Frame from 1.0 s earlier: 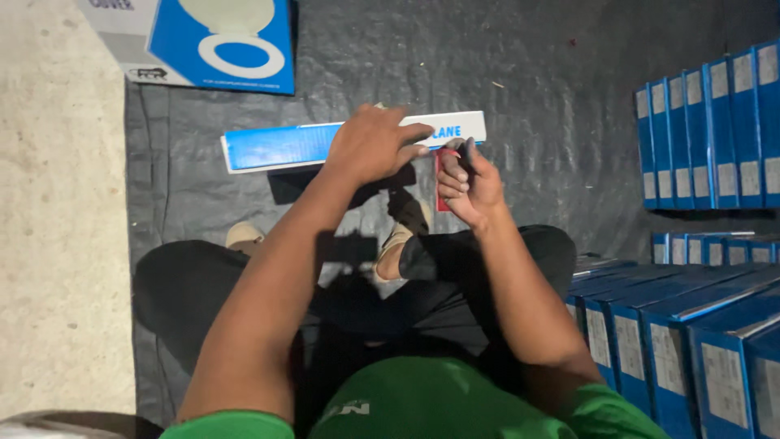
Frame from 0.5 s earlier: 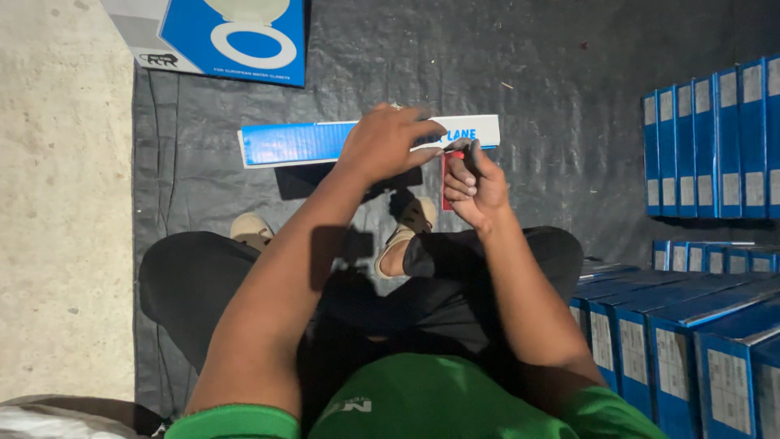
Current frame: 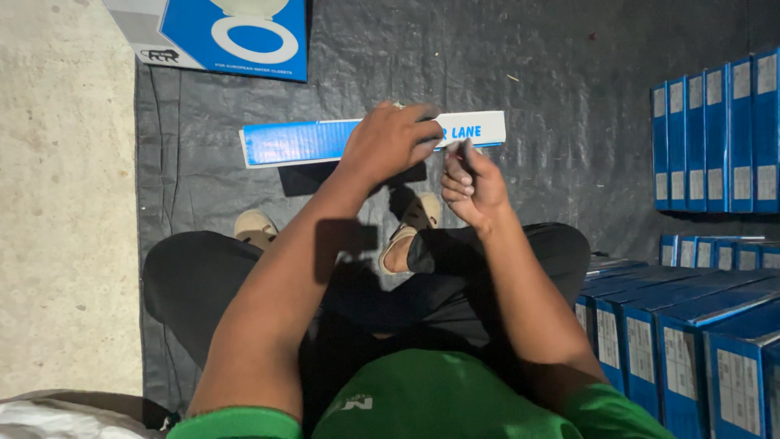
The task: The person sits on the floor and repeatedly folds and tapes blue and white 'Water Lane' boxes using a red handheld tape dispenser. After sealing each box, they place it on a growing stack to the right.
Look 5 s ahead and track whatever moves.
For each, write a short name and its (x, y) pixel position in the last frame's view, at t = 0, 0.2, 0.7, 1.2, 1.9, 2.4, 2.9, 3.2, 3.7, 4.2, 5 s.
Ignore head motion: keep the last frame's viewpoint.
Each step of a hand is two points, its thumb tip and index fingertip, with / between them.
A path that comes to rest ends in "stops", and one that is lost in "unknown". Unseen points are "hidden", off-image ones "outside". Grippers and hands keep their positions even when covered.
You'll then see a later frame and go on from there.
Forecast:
blue and white Water Lane box: (372, 139) (372, 139) (370, 138) (370, 137) (367, 137) (365, 152) (362, 162) (361, 155) (367, 139) (404, 93) (350, 97)
left hand: (433, 147)/(436, 134) (429, 146)/(434, 137) (425, 143)/(434, 138) (430, 150)/(446, 130) (423, 141)/(446, 131) (475, 152)/(454, 114) (465, 153)/(444, 137) (464, 141)/(445, 128) (413, 151)/(405, 109) (334, 146)/(329, 91) (253, 156)/(272, 107)
right hand: (472, 141)/(455, 152) (454, 148)/(448, 165) (453, 153)/(459, 167) (475, 154)/(474, 163) (469, 141)/(466, 155) (461, 154)/(456, 167) (441, 171)/(494, 140) (446, 158)/(493, 119) (473, 111)/(485, 102) (489, 89)/(525, 50) (454, 201)/(456, 200)

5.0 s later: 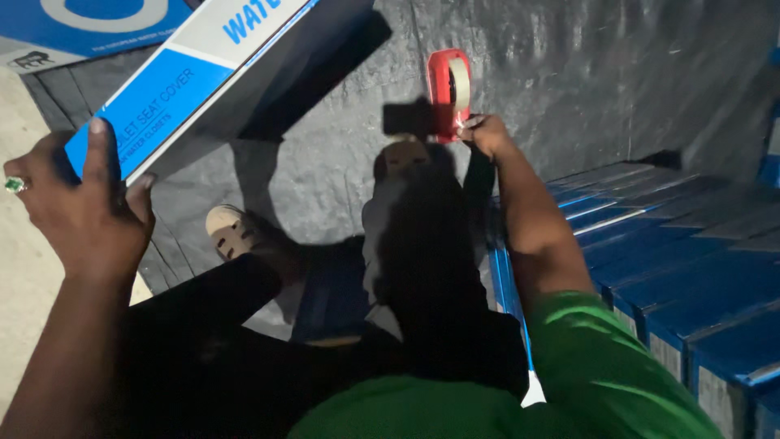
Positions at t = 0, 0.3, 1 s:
blue and white Water Lane box: (225, 61) (214, 68) (208, 76)
left hand: (134, 188)/(97, 140) (124, 195)/(91, 138) (122, 193)/(82, 144)
right hand: (448, 126)/(453, 122) (456, 115)/(454, 119) (456, 133)/(454, 137)

